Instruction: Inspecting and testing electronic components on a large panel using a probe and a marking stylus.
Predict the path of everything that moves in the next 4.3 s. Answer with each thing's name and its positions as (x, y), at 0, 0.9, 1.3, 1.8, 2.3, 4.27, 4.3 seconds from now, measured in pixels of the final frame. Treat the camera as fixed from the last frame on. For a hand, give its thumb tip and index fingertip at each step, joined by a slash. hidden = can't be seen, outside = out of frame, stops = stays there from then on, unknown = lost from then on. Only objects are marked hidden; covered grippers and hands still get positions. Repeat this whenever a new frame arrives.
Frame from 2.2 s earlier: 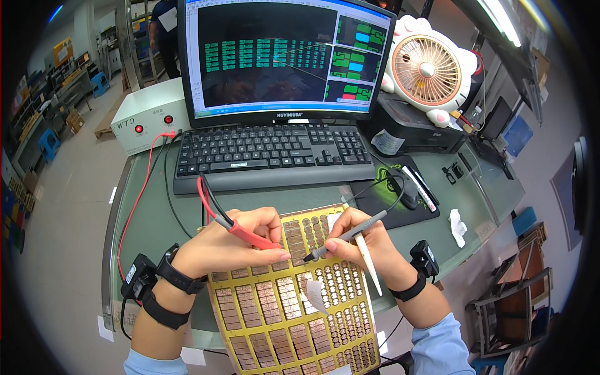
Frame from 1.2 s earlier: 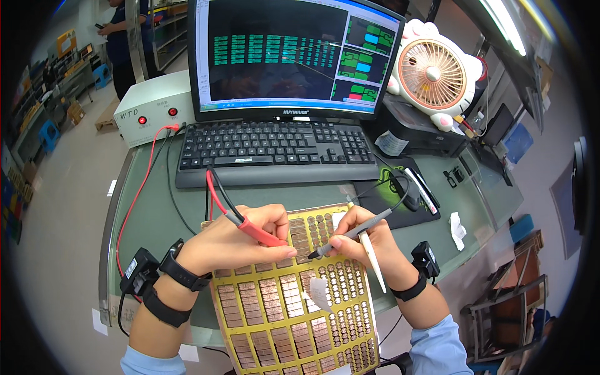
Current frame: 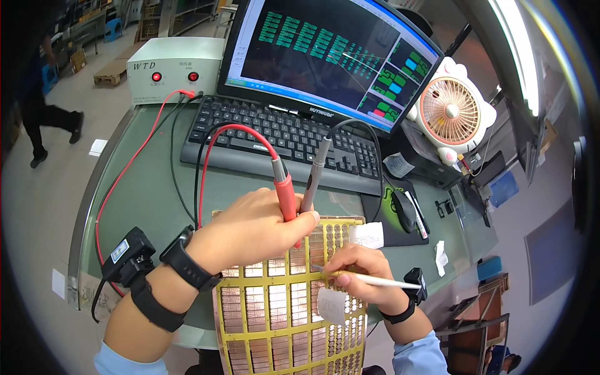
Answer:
red test probe: (286, 199) (289, 200) (287, 200) (285, 202) (276, 208) (276, 236) (277, 237)
grey test probe: (315, 178) (319, 182) (319, 180) (318, 180) (308, 195) (367, 258) (369, 255)
white marking stylus: (373, 279) (374, 287) (373, 288) (371, 289) (359, 254) (375, 293) (376, 289)
left hand: (312, 214)/(293, 234) (311, 216)/(284, 233) (309, 217)/(285, 234) (313, 219)/(288, 236) (314, 236)/(303, 247) (313, 263)/(300, 245) (315, 263)/(303, 243)
right hand: (340, 274)/(330, 266) (326, 281)/(338, 272) (325, 281)/(337, 273) (326, 281)/(337, 274) (330, 214)/(322, 203) (347, 260)/(355, 257) (348, 258)/(355, 256)

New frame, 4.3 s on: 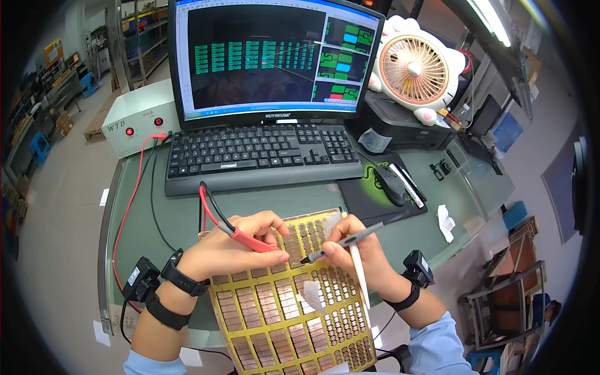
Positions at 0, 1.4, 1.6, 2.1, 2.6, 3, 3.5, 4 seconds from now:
yellow circuit board panel with copper pads: (289, 302) (378, 287) (382, 280) (322, 285) (312, 287) stops
red test probe: (251, 242) (202, 170) (183, 169) (147, 166) (244, 216) (274, 255) (240, 252) (244, 255)
grey test probe: (345, 242) (231, 148) (203, 141) (131, 146) (266, 170) (316, 229) (324, 248) (323, 253)
white marking stylus: (359, 274) outside (454, 356) (417, 327) (456, 273) (347, 265) (346, 270) (343, 276)
left hand: (288, 259)/(278, 243) (217, 164)/(221, 179) (194, 154)/(196, 170) (147, 144)/(152, 154) (274, 214)/(272, 233) (301, 263)/(291, 268) (274, 262)/(266, 249) (275, 264)/(264, 252)
right hand: (322, 248)/(332, 245) (419, 354)/(422, 346) (442, 336)/(454, 306) (396, 311)/(388, 297) (435, 243)/(429, 244) (293, 244)/(290, 237) (307, 255)/(310, 256) (304, 262)/(308, 262)

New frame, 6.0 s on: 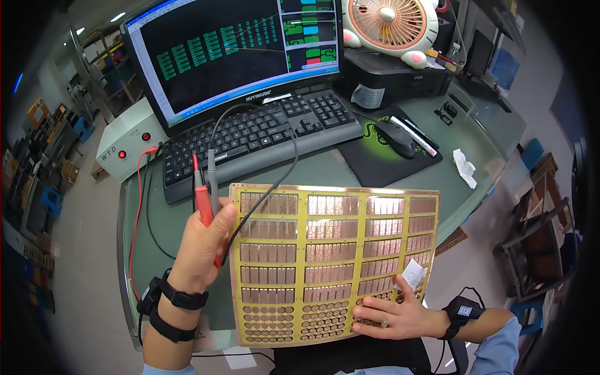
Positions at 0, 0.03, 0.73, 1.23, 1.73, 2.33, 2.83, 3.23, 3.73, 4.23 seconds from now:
yellow circuit board panel with copper pads: (333, 264) (332, 265) (330, 267) (333, 264) (333, 269) (334, 271) (337, 274) (339, 277) stops
red test probe: (204, 208) (207, 208) (198, 220) (189, 242) (195, 277) (203, 256) (205, 264) (212, 279) stops
grey test probe: (213, 183) (215, 183) (198, 193) (184, 221) (183, 270) (213, 242) (222, 256) (235, 275) (244, 279) (240, 278)
white marking stylus: (384, 324) (384, 324) (386, 320) (391, 355) (372, 346) (380, 325) (378, 326) (371, 336) (377, 327) (381, 319)
left hand: (231, 204)/(245, 203) (236, 208)/(246, 203) (239, 223)/(239, 208) (234, 234)/(229, 224) (241, 263)/(228, 251) (250, 247)/(245, 241) (256, 255)/(245, 246) (264, 267)/(255, 249) (270, 268)/(262, 249) (268, 268)/(260, 250)
right hand: (370, 329)/(355, 325) (370, 329)/(355, 325) (371, 322)/(358, 323) (361, 365)/(339, 327) (324, 338)/(326, 324) (320, 321)/(332, 310) (319, 319)/(331, 310) (314, 321)/(328, 316) (314, 322)/(331, 316) (320, 322)/(338, 315)

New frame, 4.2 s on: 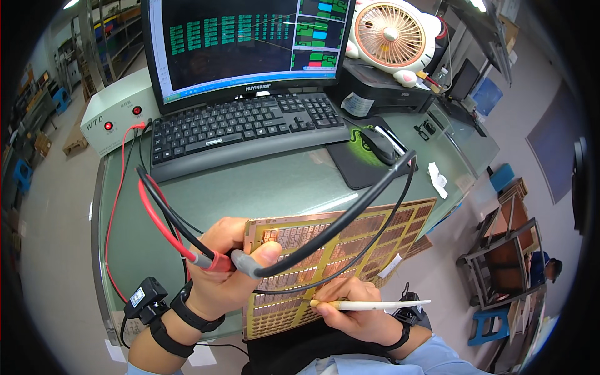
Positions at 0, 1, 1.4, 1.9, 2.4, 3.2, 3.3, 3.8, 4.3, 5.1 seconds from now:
red test probe: (217, 262) (217, 262) (218, 261) (220, 265) (214, 262) (219, 263) (221, 264) (211, 247) (212, 246) (217, 252)
grey test probe: (245, 262) (243, 262) (244, 261) (246, 265) (238, 262) (244, 262) (246, 263) (221, 238) (226, 237) (233, 244)
white marking stylus: (371, 305) (371, 302) (369, 302) (366, 302) (369, 295) (365, 299) (366, 298) (357, 299) (359, 301) (359, 309)
left hand: (275, 252)/(266, 234) (275, 252)/(266, 234) (275, 251)/(266, 234) (274, 252)/(266, 235) (270, 252)/(262, 235) (274, 251)/(267, 236) (274, 252)/(268, 236) (262, 238)/(259, 227) (264, 238)/(257, 226) (268, 241)/(259, 235)
right hand: (313, 309)/(329, 302) (312, 309)/(327, 301) (310, 307)/(327, 301) (306, 310)/(322, 304) (311, 306)/(325, 300) (308, 308)/(323, 303) (308, 309)/(323, 303) (304, 307)/(312, 299) (308, 304)/(313, 299) (305, 308)/(317, 302)

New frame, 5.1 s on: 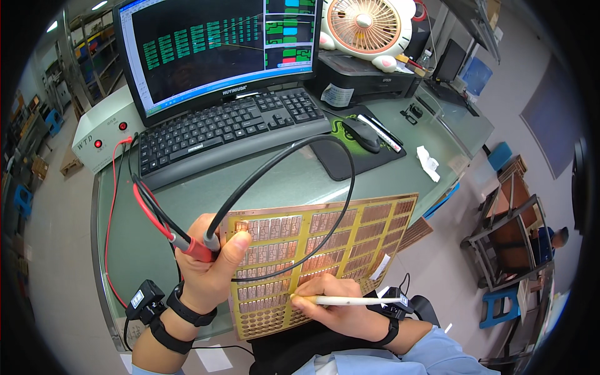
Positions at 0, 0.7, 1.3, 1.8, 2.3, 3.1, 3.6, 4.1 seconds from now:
yellow circuit board panel with copper pads: (319, 262) (316, 264) (345, 234) hidden hidden (312, 261) stops
red test probe: (198, 250) (197, 250) hidden hidden hidden (210, 246) stops
grey test probe: (212, 242) (212, 241) hidden hidden hidden (236, 229) (248, 240) (242, 236)
white marking stylus: (349, 301) (350, 296) hidden hidden hidden (355, 297) (353, 298) (358, 288)
left hand: (244, 238)/(237, 232) (243, 238)/(238, 225) (212, 232)/(215, 232) unknown
right hand: (294, 303)/(306, 296) (294, 302)/(305, 294) (272, 297)/(287, 291) (265, 296)/(277, 288) (272, 299)/(287, 289) (301, 304)/(309, 294) (297, 304)/(308, 297) (305, 296)/(313, 293)

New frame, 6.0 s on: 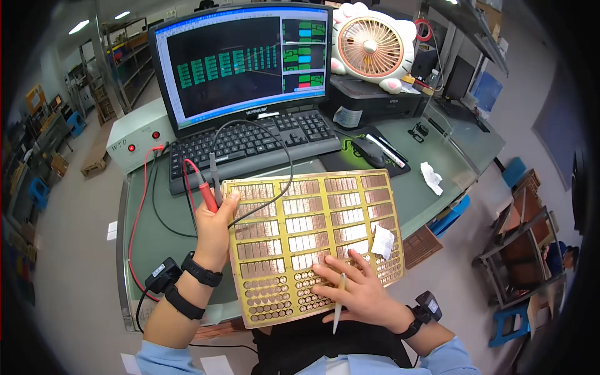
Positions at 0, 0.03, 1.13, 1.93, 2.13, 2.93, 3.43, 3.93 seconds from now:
yellow circuit board panel with copper pads: (315, 244) (316, 243) (316, 239) (316, 239) (316, 239) (316, 239) (317, 233) (334, 206)
red test probe: (208, 197) (209, 195) (250, 209) (250, 222) (252, 222) (254, 223) (203, 190) (156, 178)
grey test probe: (216, 178) (217, 176) (248, 188) (315, 217) (315, 216) (307, 217) (187, 178) (149, 177)
white marking stylus: (338, 303) (338, 300) (358, 273) (340, 216) (340, 218) (327, 232) (344, 282) hidden
left hand: (235, 193)/(241, 190) (235, 193)/(240, 191) (266, 195)/(273, 217) (274, 228)/(268, 224) (276, 228)/(268, 225) (279, 233)/(270, 228) (215, 179)/(215, 180) (155, 163)/(162, 165)
right hand: (327, 305)/(322, 287) (327, 304)/(321, 288) (333, 255)/(326, 246) (306, 212)/(315, 215) (307, 209)/(315, 215) (294, 220)/(305, 218) (326, 288)/(322, 262) (394, 220)/(383, 207)

